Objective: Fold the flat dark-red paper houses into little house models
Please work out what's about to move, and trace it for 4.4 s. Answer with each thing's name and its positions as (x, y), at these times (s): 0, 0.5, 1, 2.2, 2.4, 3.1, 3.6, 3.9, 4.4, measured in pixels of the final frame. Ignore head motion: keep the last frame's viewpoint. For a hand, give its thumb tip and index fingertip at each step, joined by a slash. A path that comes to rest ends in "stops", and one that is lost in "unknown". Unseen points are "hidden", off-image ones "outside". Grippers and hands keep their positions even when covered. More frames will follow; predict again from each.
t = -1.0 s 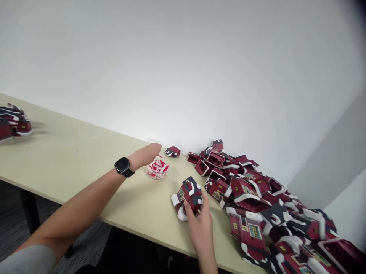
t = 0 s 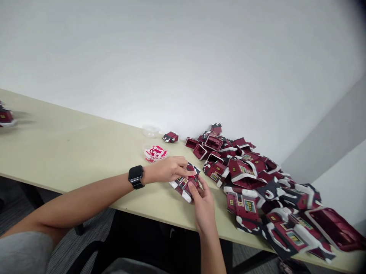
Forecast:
dark-red model house with snowy roof: (186, 182) (188, 182) (187, 184) (183, 183) (183, 182) (183, 190) (134, 172) (50, 130) (9, 122)
red-and-white striped awning piece: (190, 174) (190, 176) (190, 177) (184, 176) (181, 176) hidden hidden hidden hidden
left hand: (185, 172)/(195, 178) (182, 173)/(195, 181) (183, 172)/(194, 178) (179, 174)/(186, 178) (185, 183)/(193, 168) (194, 169)/(186, 177) (144, 157)/(142, 157) (78, 131)/(68, 117) (187, 165)/(192, 156)
right hand: (190, 181)/(196, 174) (191, 181)/(196, 174) (191, 182)/(195, 175) (187, 184)/(193, 174) (184, 184)/(194, 173) (179, 189)/(187, 176) (182, 190)/(193, 173) (182, 188)/(189, 174) (192, 155)/(179, 151)

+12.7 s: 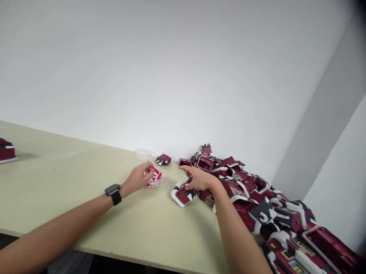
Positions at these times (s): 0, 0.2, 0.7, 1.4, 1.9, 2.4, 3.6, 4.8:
dark-red model house with snowy roof: (184, 193) (179, 194) (179, 186) (178, 190) (177, 192) (178, 192) (176, 191) (173, 194)
red-and-white striped awning piece: (152, 170) (168, 168) (174, 176) (174, 182) (174, 182) (174, 182) (172, 182) (166, 184)
left hand: (154, 170)/(155, 171) (166, 169)/(166, 169) (171, 179)/(173, 178) (169, 180)/(178, 182) (172, 182)/(175, 184) (169, 183)/(174, 184) (169, 183)/(174, 183) (171, 174)/(175, 173)
right hand: (185, 189)/(177, 167) (175, 186)/(173, 164) (176, 190)/(178, 176) (181, 189)/(177, 182) (182, 188)/(177, 185) (183, 188)/(177, 185) (181, 188)/(175, 183) (174, 197)/(169, 183)

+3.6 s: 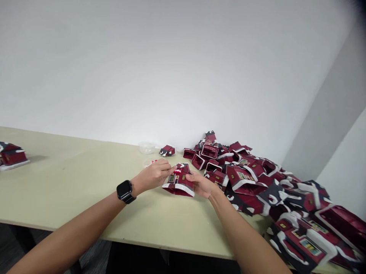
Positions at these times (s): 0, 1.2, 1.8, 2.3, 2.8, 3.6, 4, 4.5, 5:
dark-red model house with snowy roof: (180, 180) (176, 183) (168, 194) (168, 196) (158, 201) (45, 151) stops
red-and-white striped awning piece: (177, 171) (171, 174) hidden hidden hidden (37, 150) stops
left hand: (172, 173)/(177, 172) (173, 164)/(177, 162) (175, 165)/(170, 176) (172, 167)/(171, 178) (165, 189)/(168, 181) (76, 165)/(61, 156) (156, 162)/(158, 156) unknown
right hand: (184, 177)/(179, 172) (178, 186)/(173, 173) (166, 199)/(165, 185) (165, 204)/(164, 187) (157, 211)/(155, 179) (162, 193)/(159, 187) (171, 183)/(167, 183) (204, 163)/(199, 164) (199, 161)/(195, 160)

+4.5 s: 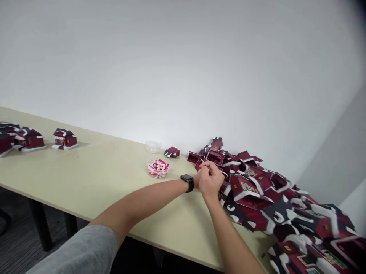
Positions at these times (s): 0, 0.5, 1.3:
dark-red model house with snowy roof: (207, 184) (201, 180) (180, 179)
right hand: (205, 167)/(200, 167) (201, 164)/(197, 163) (180, 182)/(183, 173)

